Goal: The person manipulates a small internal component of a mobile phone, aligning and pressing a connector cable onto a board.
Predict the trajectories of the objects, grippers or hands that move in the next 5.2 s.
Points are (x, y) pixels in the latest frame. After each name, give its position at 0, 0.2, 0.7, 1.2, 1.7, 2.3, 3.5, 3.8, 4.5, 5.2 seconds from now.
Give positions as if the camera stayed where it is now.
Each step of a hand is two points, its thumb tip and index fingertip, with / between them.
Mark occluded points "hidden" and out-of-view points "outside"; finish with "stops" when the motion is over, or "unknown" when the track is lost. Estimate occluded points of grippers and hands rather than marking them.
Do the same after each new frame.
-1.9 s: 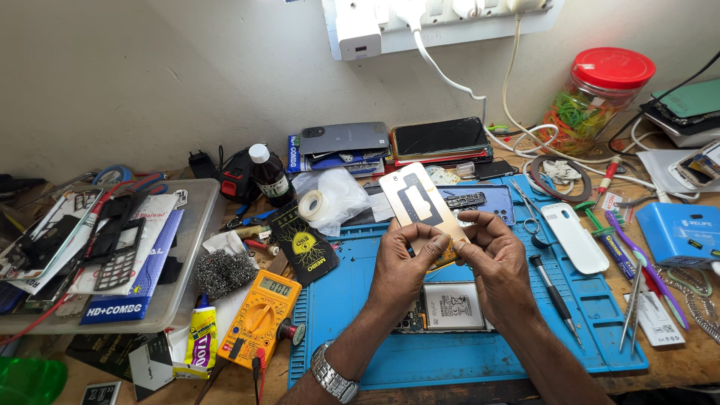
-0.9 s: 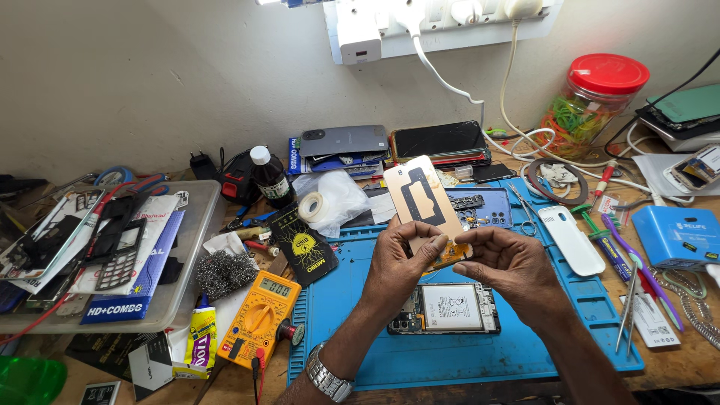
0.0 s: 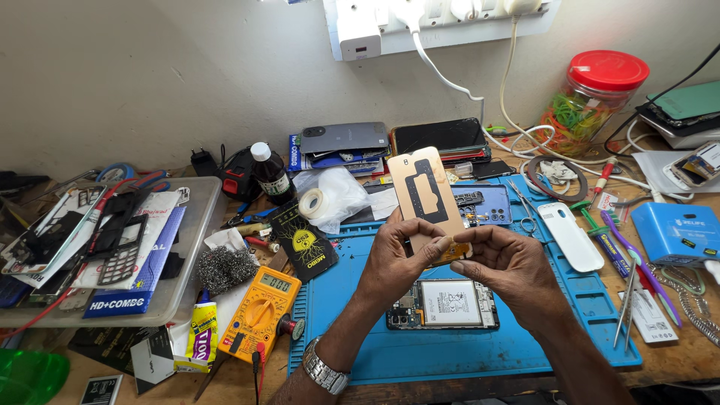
copper-backed phone display panel with flex cable: (428, 201) (428, 204) (425, 208) (424, 209) (425, 207) (424, 210) (438, 211) (445, 218) stops
left hand: (450, 244)/(446, 245) (448, 243)/(445, 246) (446, 241)/(441, 246) (443, 243)/(439, 249) (444, 245)/(438, 252) (444, 243)/(438, 251) (452, 253)/(445, 241) (459, 262)/(453, 241) (436, 237)/(452, 231) (440, 240)/(454, 231)
right hand: (459, 268)/(455, 241) (460, 269)/(456, 245) (458, 270)/(452, 250) (456, 271)/(452, 252) (459, 271)/(455, 254) (459, 270)/(455, 249) (466, 268)/(467, 248) (471, 267)/(475, 246) (461, 288)/(463, 263) (461, 280)/(462, 271)

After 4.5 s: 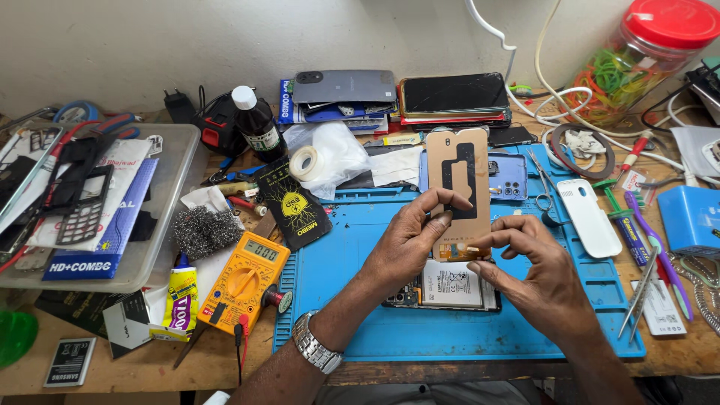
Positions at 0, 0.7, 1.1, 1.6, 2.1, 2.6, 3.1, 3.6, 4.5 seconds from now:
left hand: (449, 215)/(467, 210) (453, 220)/(470, 210) (450, 218)/(467, 208) (451, 216)/(468, 208) (447, 214)/(464, 203) (445, 218)/(463, 202) (445, 216)/(464, 201) (444, 212)/(458, 192) (447, 216)/(447, 189)
right hand: (470, 272)/(474, 246) (470, 263)/(471, 253) (469, 260)/(469, 248) (467, 262)/(473, 249) (467, 261)/(469, 239) (458, 263)/(459, 245) (455, 259)/(458, 245) (453, 259)/(455, 249) (457, 256)/(452, 240)

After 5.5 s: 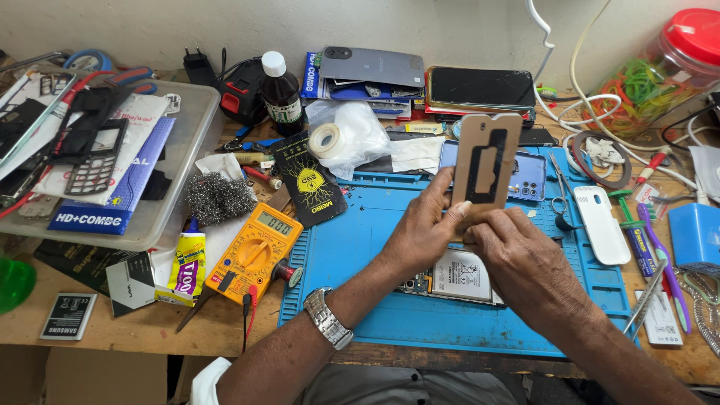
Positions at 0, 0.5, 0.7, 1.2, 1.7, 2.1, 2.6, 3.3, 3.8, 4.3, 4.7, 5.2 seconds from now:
copper-backed phone display panel with flex cable: (484, 172) (464, 180) (475, 188) (484, 227) (454, 260) (457, 259) (452, 256) (447, 256) stops
left hand: (465, 204)/(466, 172) (460, 200)/(443, 164) (465, 201)/(420, 159) (492, 186)/(489, 158) (474, 200)/(473, 193) (480, 193)/(470, 200) (478, 181)/(469, 191) (464, 176)/(462, 186) stops
right hand: (484, 255)/(477, 233) (482, 248)/(471, 223) (497, 243)/(493, 214) (507, 186)/(519, 123) (494, 182)/(481, 189) (497, 182)/(481, 193) (488, 184)/(471, 196) (472, 196)/(463, 199) stops

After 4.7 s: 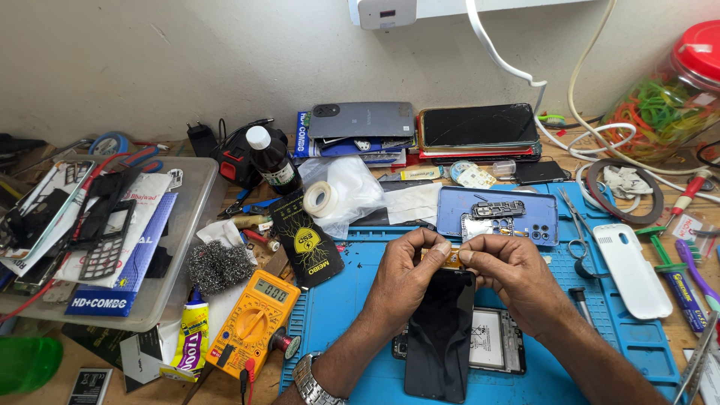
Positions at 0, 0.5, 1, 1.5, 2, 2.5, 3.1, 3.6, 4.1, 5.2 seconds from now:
copper-backed phone display panel with flex cable: (440, 333) (439, 333) (440, 334) (439, 333) (439, 334) (436, 329) (513, 357) (481, 347) (468, 317) (462, 317)
left hand: (447, 245)/(452, 255) (450, 245)/(451, 257) (453, 251)/(452, 255) (451, 249)/(448, 254) (451, 251)/(448, 255) (440, 244)/(440, 248) (452, 275)/(454, 264) (449, 264)/(454, 254) (425, 244)/(431, 238) (424, 238)/(428, 236)
right hand: (467, 254)/(458, 260) (464, 258)/(457, 262) (463, 259)/(458, 263) (463, 260)/(458, 262) (464, 261)/(459, 265) (446, 288)/(438, 278) (498, 317)/(457, 306) (484, 282)/(428, 306) (506, 253)/(437, 262) (481, 267)/(434, 272)

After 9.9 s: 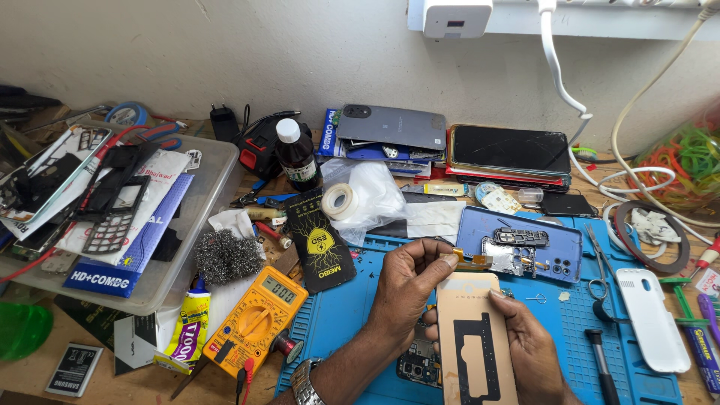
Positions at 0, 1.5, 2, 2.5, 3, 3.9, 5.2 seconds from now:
copper-backed phone display panel with flex cable: (476, 348) (477, 348) (478, 347) (478, 348) (477, 348) (474, 345) (435, 372)
left hand: (454, 261)/(457, 260) (446, 259)/(455, 260) (447, 260)/(455, 260) (443, 259)/(456, 257) (443, 250)/(455, 261) (466, 272)/(464, 262) (491, 304)/(485, 310)
right hand: (499, 298)/(445, 302) (498, 297)/(445, 297) (498, 299)/(447, 299) (498, 297)/(446, 299) (496, 298)/(443, 300) (500, 294)/(452, 302) (509, 299)/(502, 300)

